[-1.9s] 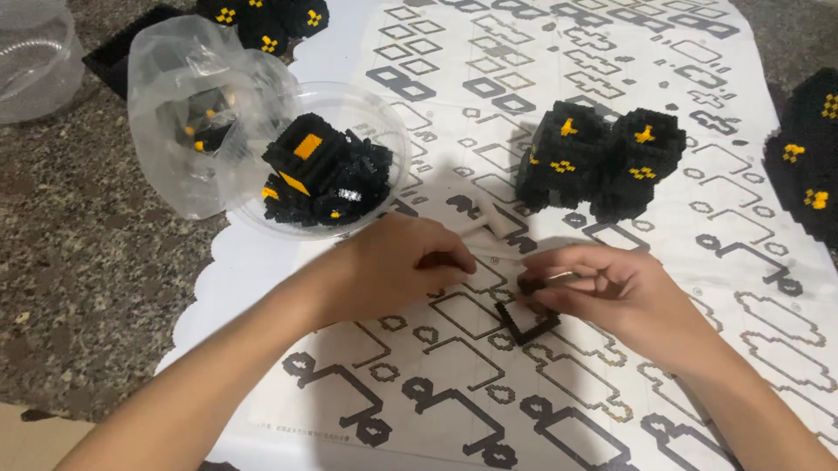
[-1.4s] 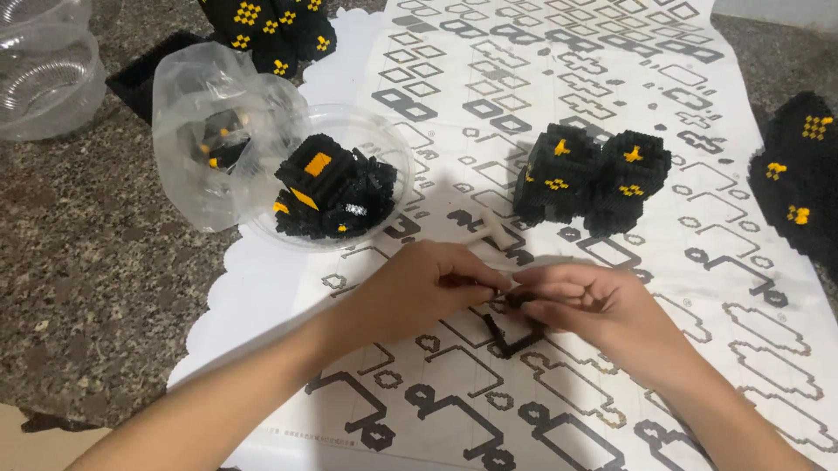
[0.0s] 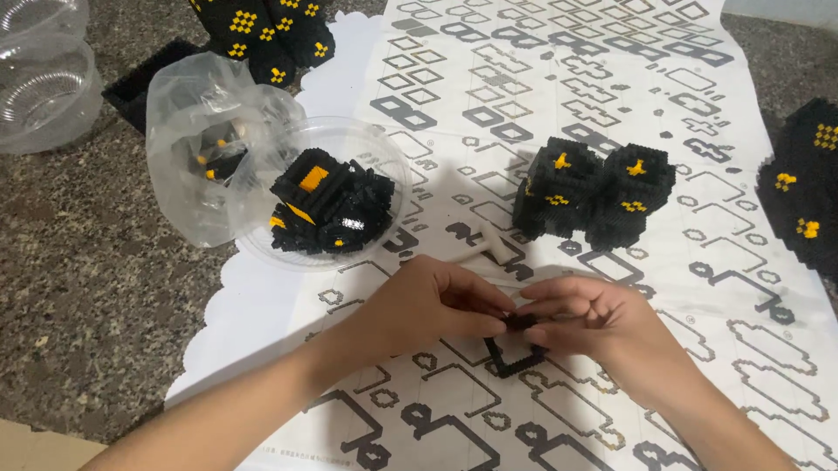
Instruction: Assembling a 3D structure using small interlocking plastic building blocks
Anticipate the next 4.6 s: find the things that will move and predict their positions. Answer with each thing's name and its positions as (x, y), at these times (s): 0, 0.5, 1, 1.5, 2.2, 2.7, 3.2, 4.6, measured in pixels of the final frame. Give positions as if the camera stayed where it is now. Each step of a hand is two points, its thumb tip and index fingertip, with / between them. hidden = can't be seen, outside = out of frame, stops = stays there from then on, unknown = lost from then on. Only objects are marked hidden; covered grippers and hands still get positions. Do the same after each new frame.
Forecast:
black square block frame: (515, 349) (515, 349) (515, 349) (520, 358) (521, 361) (534, 335) (532, 331) (522, 332)
small white plastic hammer: (477, 251) (477, 251) (477, 251) (477, 251) (477, 251) (479, 260) (517, 317) (512, 353)
left hand: (501, 329)/(514, 309) (501, 330)/(516, 312) (502, 336)/(518, 320) (510, 335)/(525, 324) (509, 340)/(526, 317) (465, 272)/(475, 261) (504, 315)/(492, 327) (508, 361)/(508, 348)
right hand: (535, 337)/(520, 298) (536, 340)/(519, 298) (534, 343)/(514, 299) (537, 339)/(520, 295) (529, 340)/(514, 294) (529, 368)/(510, 297) (545, 349)/(520, 291) (551, 343)/(507, 292)

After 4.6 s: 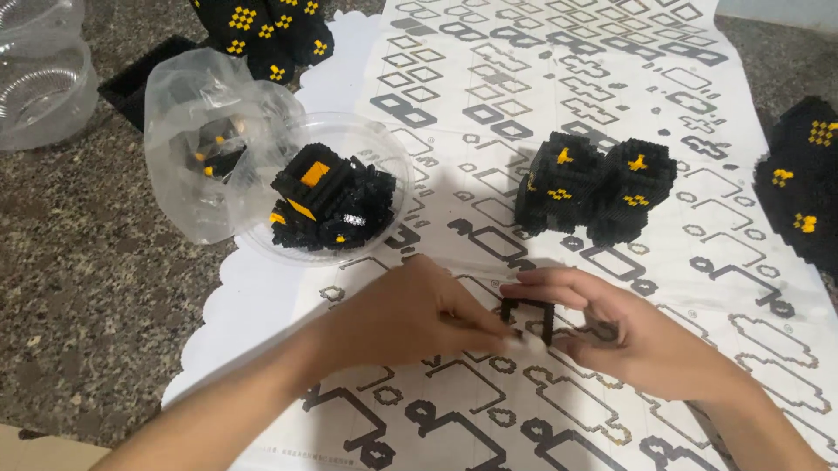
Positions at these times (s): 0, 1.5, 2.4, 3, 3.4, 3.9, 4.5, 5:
small white plastic hammer: (519, 344) (541, 337) (492, 249) (454, 267) stops
black block box with yellow panels: (313, 181) (313, 181) (313, 181) (313, 181) (304, 157) (306, 155) (306, 155) (304, 146)
left hand: (514, 353)/(513, 341) (530, 335)/(532, 332) (464, 264)/(488, 234) (364, 233)/(394, 211) (328, 238)/(355, 239) (332, 228)/(369, 223) (329, 217)/(366, 213) (351, 197)/(374, 172)
right hand: (555, 336)/(511, 286) (580, 344)/(523, 276) (559, 339)/(525, 261) (542, 356)/(515, 274) (544, 354)/(513, 277) (541, 357)/(513, 276) stops

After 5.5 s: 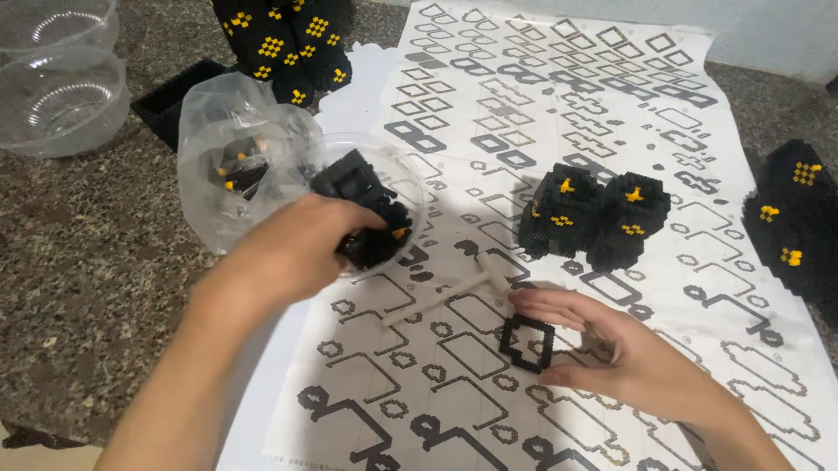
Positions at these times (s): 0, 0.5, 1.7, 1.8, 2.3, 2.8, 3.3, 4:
clear plastic bowl of blocks: (344, 207) (344, 207) (344, 207) (344, 207) (344, 207) (344, 207) (345, 209) (367, 221)
black block box with yellow panels: (348, 181) (345, 185) (345, 185) (345, 185) (356, 188) (359, 188) (364, 182) (388, 195)
left hand: (328, 261)/(383, 222) (360, 236)/(383, 222) (303, 222)/(298, 233) (271, 237)/(311, 228) (308, 242)/(328, 228) (286, 236)/(327, 211) (306, 242)/(338, 208) (366, 230)/(381, 247)

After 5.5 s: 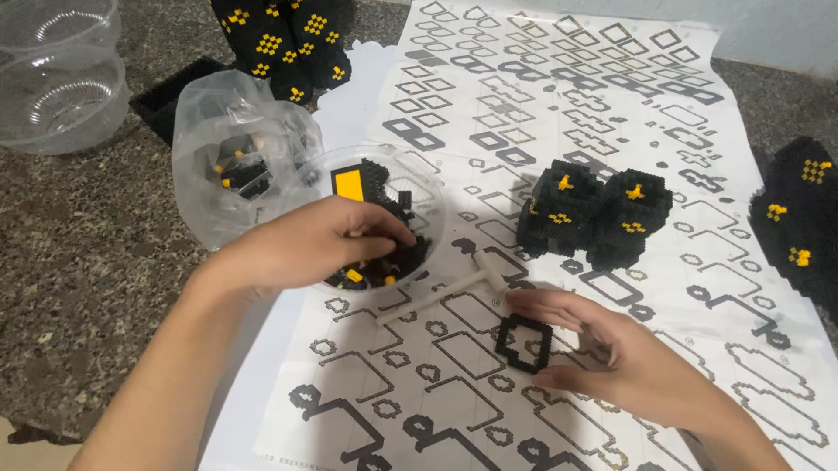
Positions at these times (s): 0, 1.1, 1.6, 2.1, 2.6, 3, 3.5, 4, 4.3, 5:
black square block frame: (524, 343) (521, 340) (520, 339) (514, 358) stops
small black brick: hidden hidden (399, 230) (396, 211) hidden hidden hidden hidden hidden (542, 340)
left hand: (391, 244)/(415, 246) (386, 231)/(419, 228) (385, 256)/(421, 212) (387, 236)/(422, 179) (509, 348)/(570, 328) (524, 352)/(544, 354) (543, 399)/(542, 357) (551, 423)/(547, 354) (568, 415)/(559, 352) (542, 356)/(560, 317)
right hand: (534, 380)/(508, 301) (533, 380)/(506, 300) (533, 374)/(507, 301) (548, 325)/(531, 305) (543, 354)/(526, 355) (542, 367)/(528, 369) (548, 401)/(543, 359) (556, 419)/(540, 351) (542, 411)/(537, 352) (552, 336)/(542, 268)

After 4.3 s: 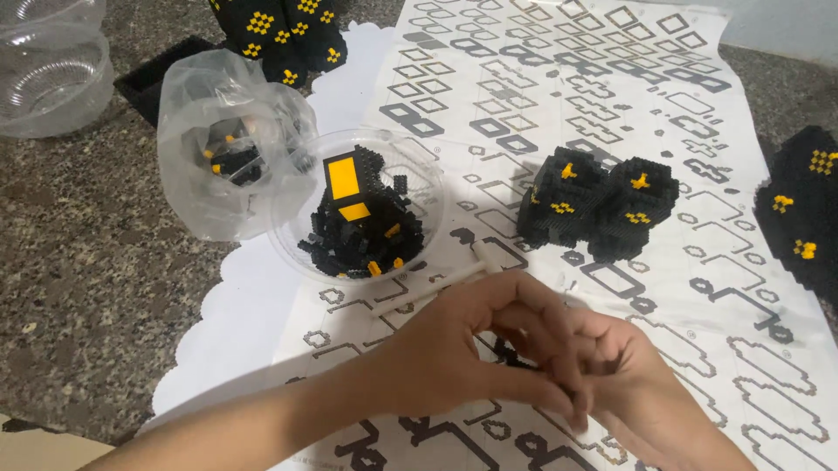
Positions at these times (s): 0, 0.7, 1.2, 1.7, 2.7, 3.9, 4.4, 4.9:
black square block frame: (511, 353) (511, 353) (535, 346) (548, 331) (537, 332) (538, 332) (528, 333) (517, 317)
small black brick: hidden (544, 332) (527, 308) (540, 309) hidden hidden hidden hidden
left hand: (573, 411)/(565, 345) (545, 348)/(564, 309) (526, 317)/(534, 303) (524, 312)/(541, 295) (512, 324)/(526, 318) (520, 357)/(524, 356) (508, 356)/(524, 352) (513, 349)/(517, 348)
right hand: (542, 404)/(538, 344) (554, 328)/(544, 258) (536, 392)/(538, 299) (529, 371)/(529, 301) (527, 368)/(523, 295) (539, 368)/(515, 308) (534, 365)/(513, 309) (528, 362)/(514, 305)

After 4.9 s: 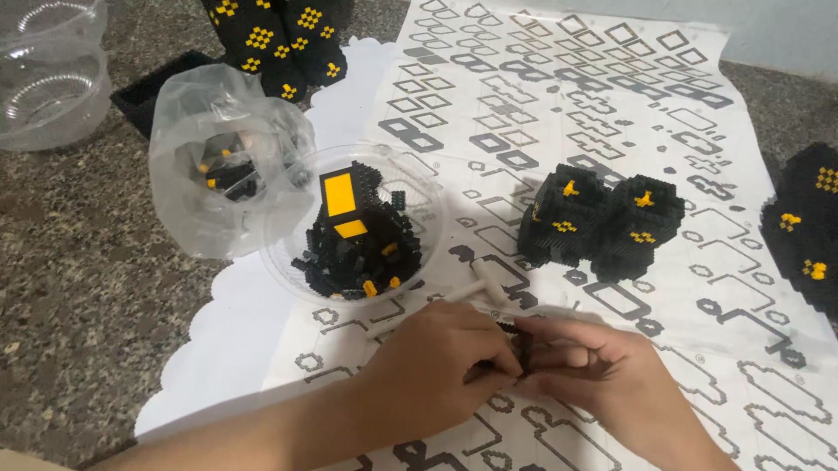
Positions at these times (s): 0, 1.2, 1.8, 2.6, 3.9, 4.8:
left hand: (512, 376)/(516, 375) (509, 376)/(517, 382) (510, 374)/(515, 374) (508, 374)/(513, 374) (502, 369)/(513, 372) (492, 366)/(504, 377)

